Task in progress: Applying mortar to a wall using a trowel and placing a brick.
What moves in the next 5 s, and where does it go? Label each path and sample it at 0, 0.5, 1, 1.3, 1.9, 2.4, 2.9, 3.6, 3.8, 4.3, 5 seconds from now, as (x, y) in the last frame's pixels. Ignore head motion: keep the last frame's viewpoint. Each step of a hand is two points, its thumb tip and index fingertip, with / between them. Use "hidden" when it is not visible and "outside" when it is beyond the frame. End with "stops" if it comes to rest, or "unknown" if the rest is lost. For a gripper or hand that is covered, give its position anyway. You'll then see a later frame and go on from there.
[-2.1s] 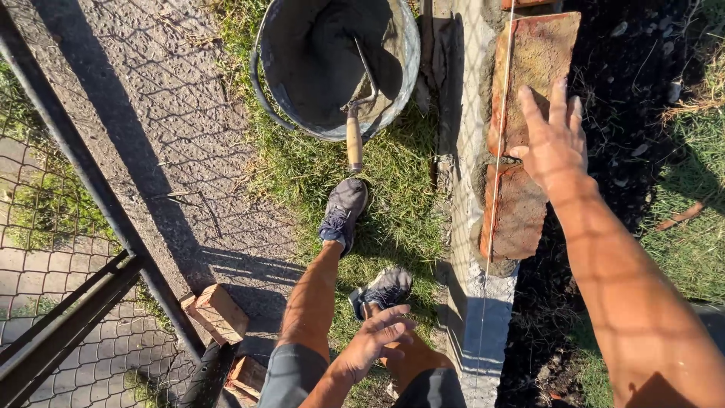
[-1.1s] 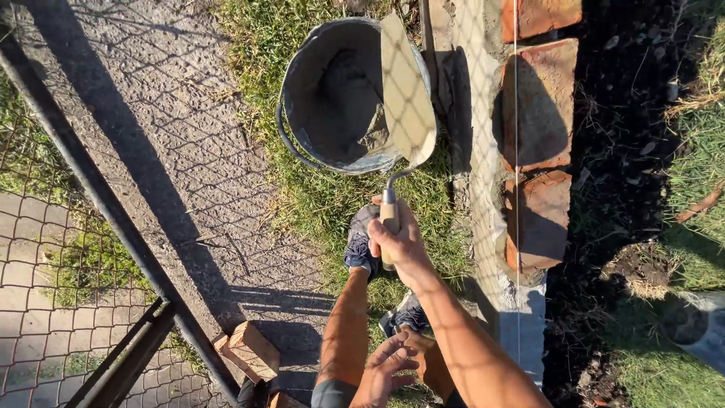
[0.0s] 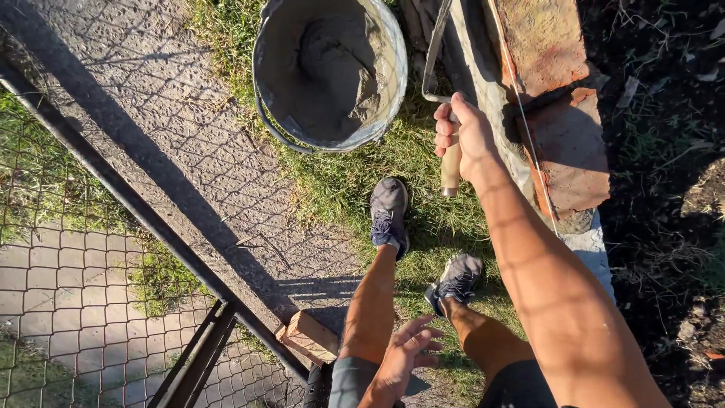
metal trowel with wooden handle: (431, 63) (454, 103) (477, 156) (490, 183) (511, 238) (308, 140) (474, 119) (476, 154) (509, 166) (534, 220) (499, 275)
left hand: (429, 330)/(433, 317) (438, 337)/(441, 323) (450, 345)/(450, 328) (454, 350)/(455, 332) (455, 353)/(457, 334) (421, 335)/(424, 317) (420, 331)/(425, 320) (423, 341)/(427, 325) (429, 345)/(433, 330) (448, 363)/(449, 345) (439, 387)/(441, 363)
right hand: (450, 98)/(439, 114) (471, 133)/(459, 152) (487, 189)/(479, 201) (499, 215)/(487, 229) (520, 277)/(518, 270) (351, 171)/(354, 191) (439, 166)/(434, 170) (464, 175)/(457, 188) (476, 194)/(473, 200) (500, 242)/(491, 249) (466, 322)/(447, 312)

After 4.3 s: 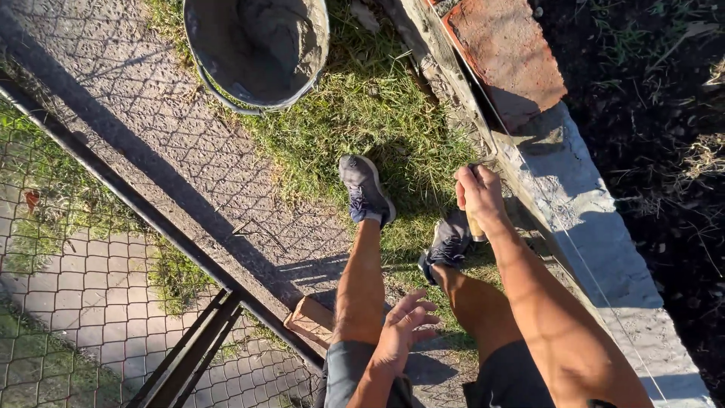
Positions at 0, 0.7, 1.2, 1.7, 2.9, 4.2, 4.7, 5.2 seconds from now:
metal trowel with wooden handle: (484, 130) (386, 140) (475, 144) (574, 186) outside outside outside (569, 192)
left hand: (422, 309)/(428, 293) (413, 333)/(419, 313) (396, 318)/(400, 306) (475, 321)/(469, 307) (441, 240)/(439, 225) (412, 220)/(419, 206) (417, 231)/(418, 216) (451, 282)/(445, 261)
right hand: (461, 168)/(456, 180) (375, 219)/(367, 221) (500, 231)/(480, 238) (587, 225)/(579, 251) outside outside outside/(722, 99) (612, 221)/(624, 250)

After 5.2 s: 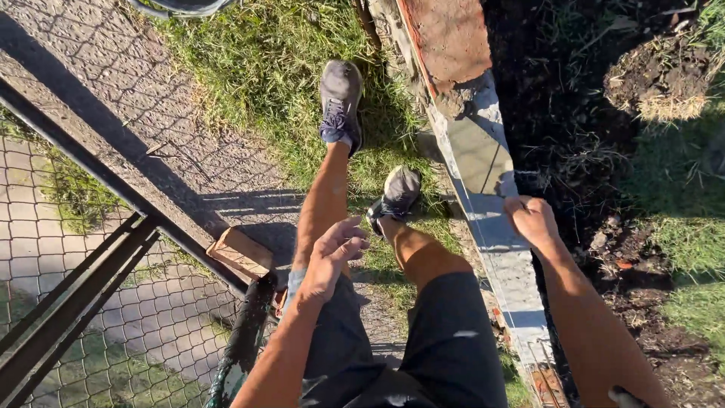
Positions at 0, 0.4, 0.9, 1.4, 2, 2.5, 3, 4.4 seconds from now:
metal trowel with wooden handle: (481, 164) (473, 142) (492, 143) outside outside outside outside outside
left hand: (359, 239)/(359, 218) (363, 250)/(362, 229) (367, 252)/(366, 232) (356, 236)/(360, 214) (335, 216)/(341, 196) (334, 217)/(341, 196) (343, 220)/(349, 200) (319, 153)/(331, 136)
right hand: (508, 196)/(512, 221) (497, 177)/(496, 198) (514, 183)/(507, 192) outside (602, 9)/outside outside (536, 27)/(526, 45) outside

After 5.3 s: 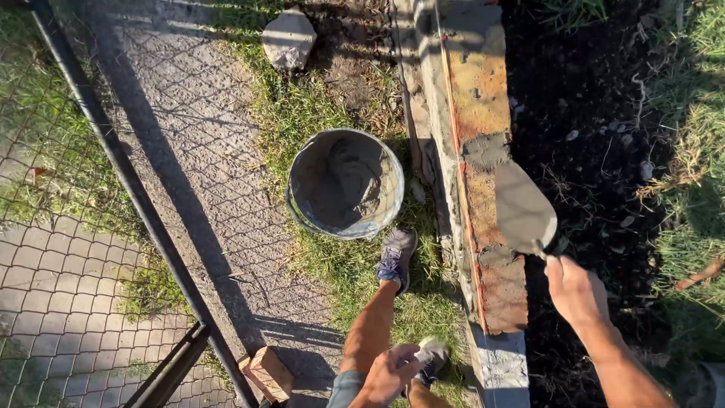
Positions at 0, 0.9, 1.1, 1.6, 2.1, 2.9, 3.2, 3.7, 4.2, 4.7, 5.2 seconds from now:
metal trowel with wooden handle: (528, 218) (585, 44) (559, 41) (514, 59) (512, 176) (526, 247) (516, 250) (509, 297) (539, 314) (555, 308) (591, 307)
left hand: (420, 362)/(418, 348) (455, 160)/(468, 123) (453, 157)/(466, 124) (448, 160)/(465, 126) (444, 157)/(459, 122) (456, 245)/(478, 219) (458, 248)/(479, 220) (456, 244)/(474, 214) (473, 302)/(495, 284) outside/(467, 398) (508, 304)/(526, 289)
right hand: (553, 260)/(549, 276) (554, 103)/(561, 89) (561, 94)/(585, 92) (565, 74)/(559, 89) (550, 187)/(553, 204) (565, 264)/(562, 261) (549, 263)/(549, 274) (542, 315)/(537, 317) (566, 349)/(564, 359) (581, 350)/(576, 359) (583, 335)/(566, 349)

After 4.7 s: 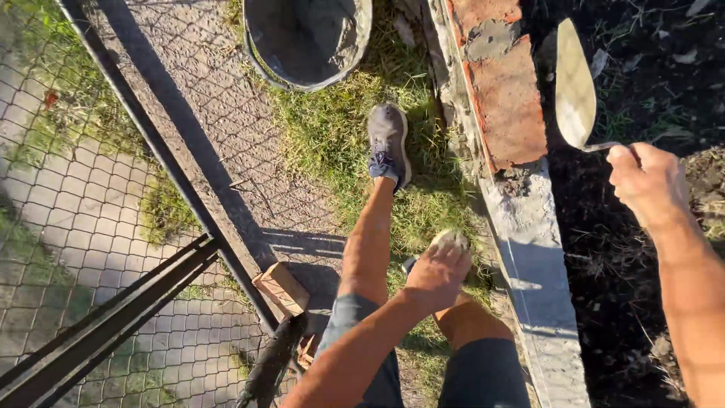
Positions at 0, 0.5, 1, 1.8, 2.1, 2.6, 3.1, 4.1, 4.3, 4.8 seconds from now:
metal trowel with wooden handle: (575, 104) (630, 90) (598, 115) (549, 120) (562, 193) (573, 238) (464, 254) (454, 235) (458, 229) (472, 193)
left hand: (457, 280)/(469, 251) (512, 118)/(537, 96) (486, 129)/(506, 112) (464, 123)/(503, 110) (459, 128)/(500, 109) (426, 303)/(436, 286) (413, 319)/(416, 303) (363, 341)/(371, 330) (364, 346)/(372, 333) (372, 351)/(377, 337)
right hand: (616, 152)/(610, 171) (621, 139)/(596, 163) (595, 160)/(574, 178) (595, 134)/(608, 153) (606, 206)/(608, 216) (606, 275)/(629, 287) (498, 297)/(500, 319) (430, 275)/(430, 277) (462, 266)/(453, 272) (488, 231)/(477, 237)

